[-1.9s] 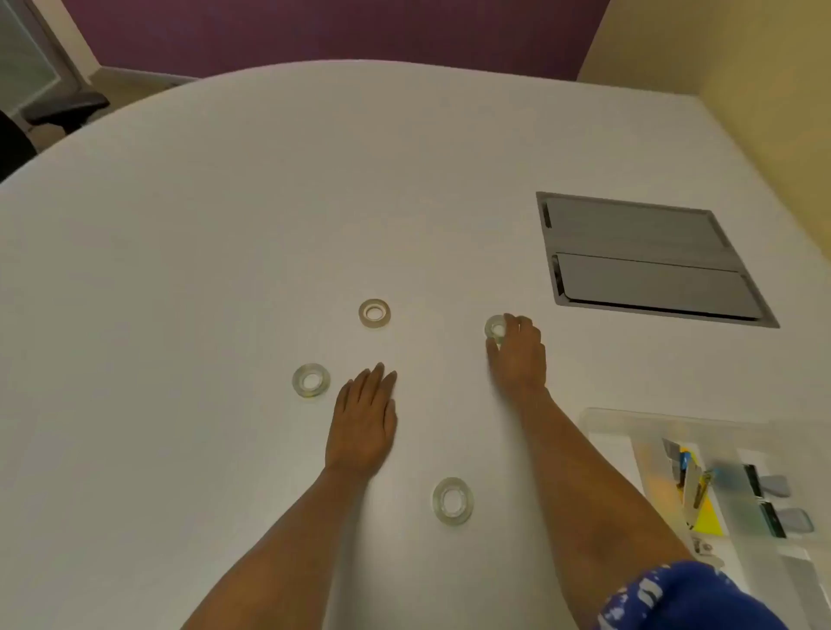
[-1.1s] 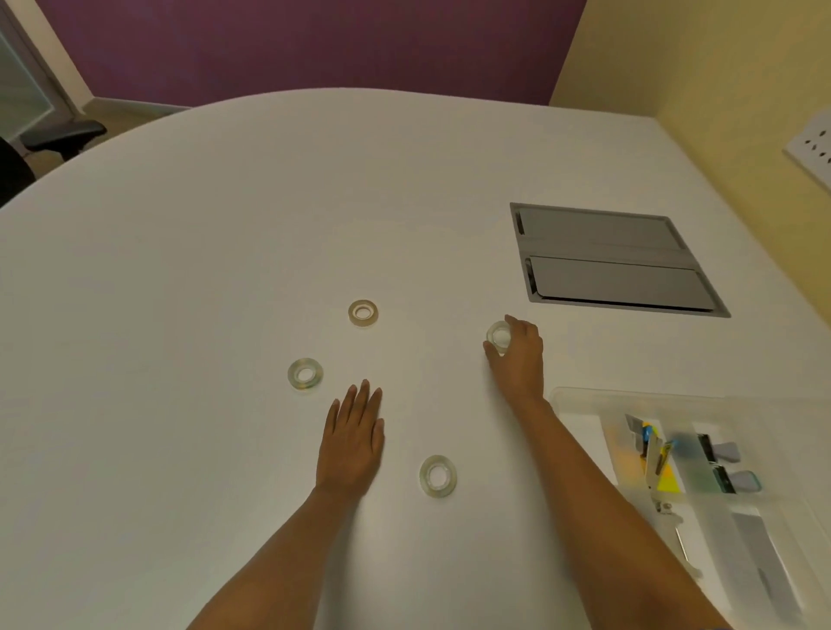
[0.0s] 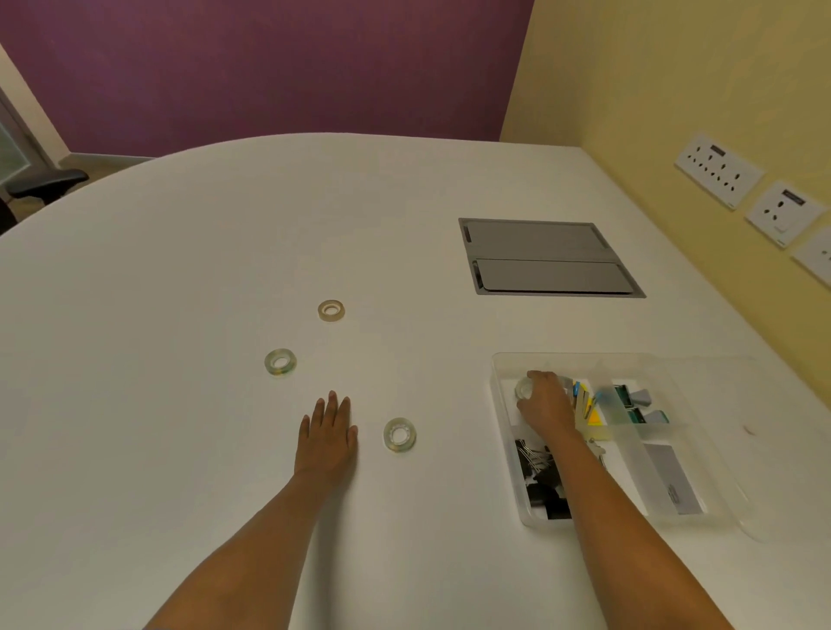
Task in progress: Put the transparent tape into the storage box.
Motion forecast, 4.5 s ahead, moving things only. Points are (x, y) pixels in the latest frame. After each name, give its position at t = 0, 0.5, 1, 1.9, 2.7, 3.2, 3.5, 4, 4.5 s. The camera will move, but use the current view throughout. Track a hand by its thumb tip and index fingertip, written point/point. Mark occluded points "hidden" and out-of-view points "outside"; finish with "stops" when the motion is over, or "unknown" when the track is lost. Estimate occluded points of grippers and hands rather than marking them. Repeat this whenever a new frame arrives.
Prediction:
yellowish transparent tape roll: (331, 310) (331, 310) (331, 310) (331, 310) (328, 308) (342, 298) (398, 312) (508, 363) (525, 389)
left hand: (350, 422)/(342, 393) (349, 422)/(340, 393) (349, 422)/(341, 392) (352, 392)/(342, 363) (352, 357)/(342, 333) (349, 359)/(342, 332) (345, 384)/(338, 355) (343, 424)/(332, 391) (344, 427)/(331, 394)
right hand: (527, 402)/(532, 375) (535, 399)/(525, 370) (541, 399)/(527, 395) (417, 330)/(416, 313) (320, 315)/(325, 287) (339, 306)/(341, 284) (390, 322)/(396, 295) (502, 375)/(509, 349) (538, 398)/(532, 381)

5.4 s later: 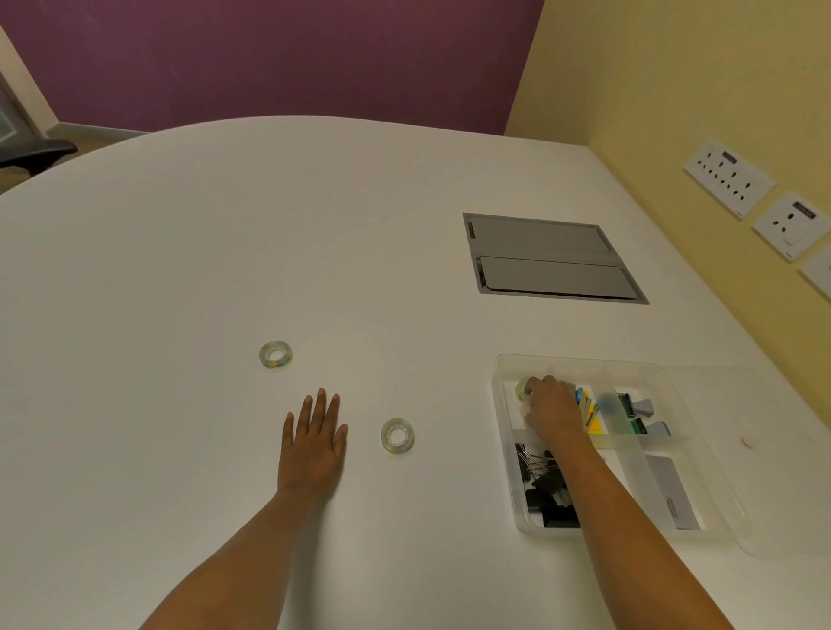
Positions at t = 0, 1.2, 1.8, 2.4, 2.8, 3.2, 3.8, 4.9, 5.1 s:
transparent tape roll: (397, 435) (398, 430) (448, 379) (521, 386) (516, 386) stops
left hand: (338, 425)/(328, 390) (339, 425)/(328, 390) (339, 425)/(328, 390) (339, 425)/(328, 390) (339, 425)/(328, 390) (339, 425)/(328, 389) (340, 426)/(330, 391) (352, 452)/(337, 421) (353, 445)/(336, 414)
right hand: (537, 406)/(531, 385) (385, 441)/(394, 404) (447, 388)/(450, 355) (513, 400)/(525, 369) (512, 403)/(521, 375) (520, 383)/(521, 357) (358, 345)/(353, 330) (270, 374)/(257, 342) (283, 367)/(268, 347)

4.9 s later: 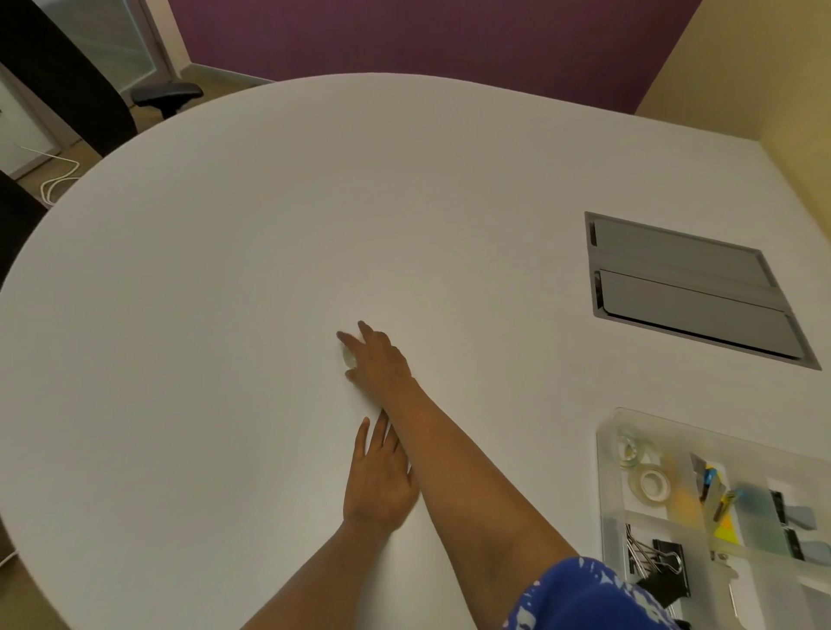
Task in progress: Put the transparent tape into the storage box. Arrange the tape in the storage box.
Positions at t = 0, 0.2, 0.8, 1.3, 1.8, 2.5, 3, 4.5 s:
transparent tape roll: (352, 356) (359, 359) (535, 382) (653, 474) (640, 489) (649, 505) hidden hidden
left hand: (425, 477)/(412, 437) (427, 471)/(413, 429) (417, 447)/(412, 405) (416, 446)/(411, 405) (417, 453)/(411, 415) (641, 460)/(636, 451) (659, 489)/(637, 457) (634, 486)/(628, 458)
right hand: (352, 370)/(344, 332) (366, 366)/(354, 340) (522, 388)/(528, 353) (632, 482)/(643, 449) (615, 495)/(631, 461) (686, 470)/(668, 452) (672, 461)/(653, 441) (655, 483)/(636, 461)

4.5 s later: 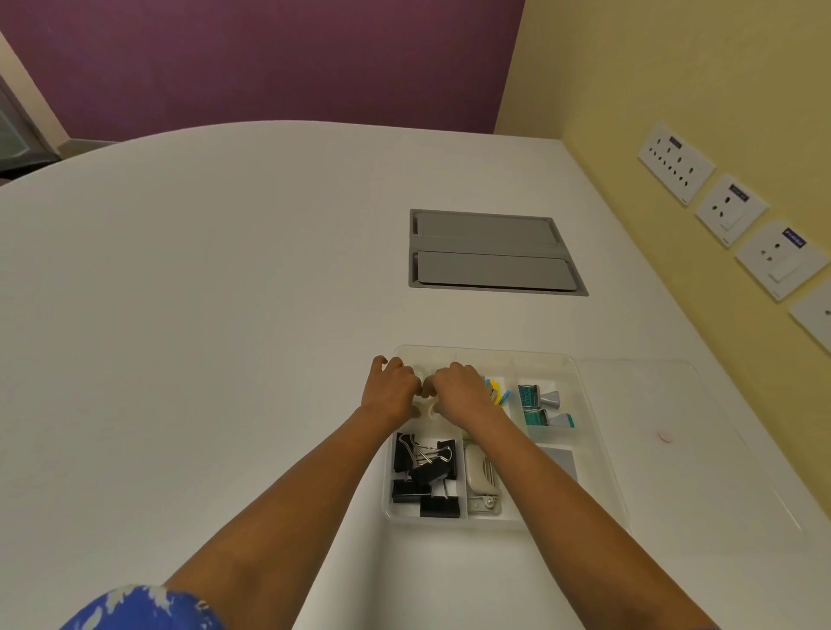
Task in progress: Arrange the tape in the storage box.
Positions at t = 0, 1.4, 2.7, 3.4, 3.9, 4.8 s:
left hand: (419, 404)/(419, 385) (408, 381)/(408, 383) (411, 383)/(417, 369) (422, 386)/(419, 375) (419, 389)/(417, 376) (400, 384)/(409, 368)
right hand: (434, 397)/(424, 385) (435, 380)/(440, 373) (447, 382)/(441, 376) (432, 379)/(429, 364) (437, 377)/(430, 362) (445, 391)/(432, 391)

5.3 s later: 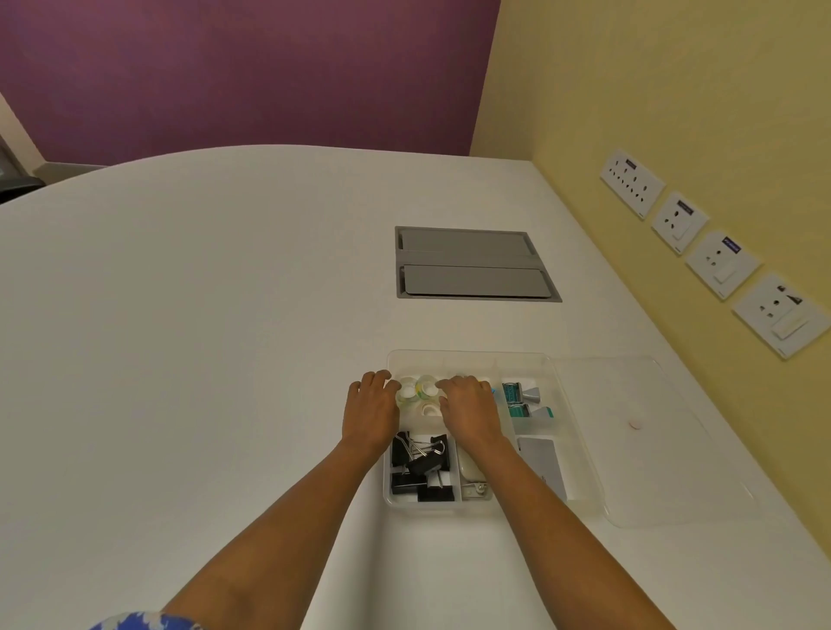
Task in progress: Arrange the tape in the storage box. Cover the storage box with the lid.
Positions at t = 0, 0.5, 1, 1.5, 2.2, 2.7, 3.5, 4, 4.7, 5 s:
clear plastic lid with red dot: (638, 430) (638, 430) (638, 430) (639, 435) (681, 378) (621, 321) (489, 405) (481, 443) (479, 441) (476, 428)
left hand: (388, 397)/(396, 379) (423, 414)/(433, 394) (577, 400)/(577, 382) (618, 433)/(579, 408) (628, 330)/(579, 335) (519, 271)/(538, 284) (408, 355)/(412, 350) (392, 388)/(388, 385) (394, 363)/(386, 360) (393, 352)/(389, 353)
right hand: (448, 394)/(440, 382) (512, 410)/(502, 396) (648, 412)/(643, 393) (706, 439)/(709, 417) (759, 364)/(748, 354) (661, 358)/(642, 345) (583, 376)/(582, 367) (573, 415)/(580, 407) (565, 372)/(558, 376) (555, 358)/(550, 361)

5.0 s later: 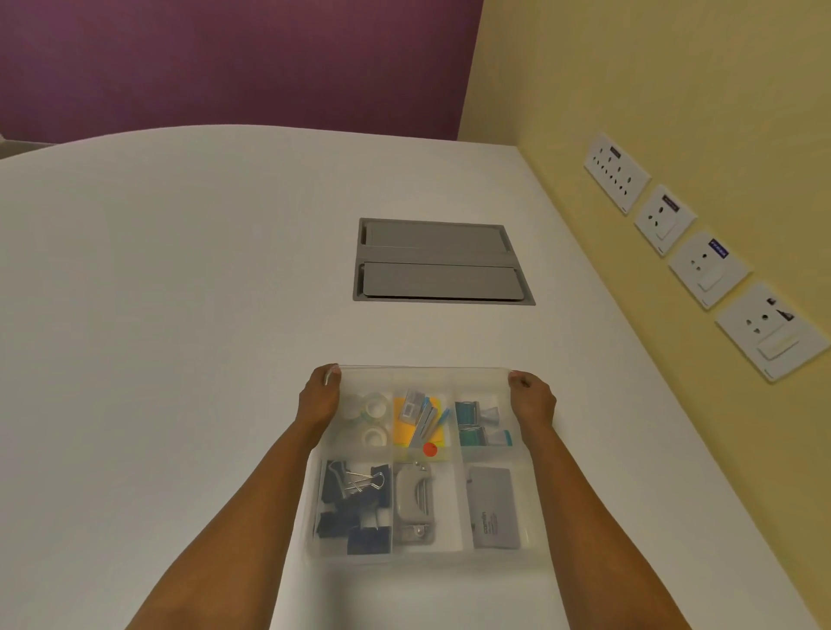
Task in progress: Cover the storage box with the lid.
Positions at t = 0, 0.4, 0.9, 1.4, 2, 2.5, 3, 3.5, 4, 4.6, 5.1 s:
left hand: (334, 369)/(332, 367) (337, 369)/(342, 369) (337, 365)/(345, 375) (334, 361)/(339, 374) (326, 404)/(320, 399) (318, 455)/(313, 426) (323, 460)/(315, 430) (378, 409)/(356, 374) (410, 400)/(391, 356) (404, 392)/(391, 359) (329, 360)/(332, 378)
right hand: (518, 375)/(514, 376) (511, 368)/(507, 377) (508, 366)/(507, 384) (510, 368)/(507, 379) (519, 418)/(525, 407) (528, 459)/(536, 431) (526, 462)/(535, 434) (466, 413)/(489, 379) (449, 401)/(460, 362) (455, 385)/(460, 367) (506, 359)/(506, 383)

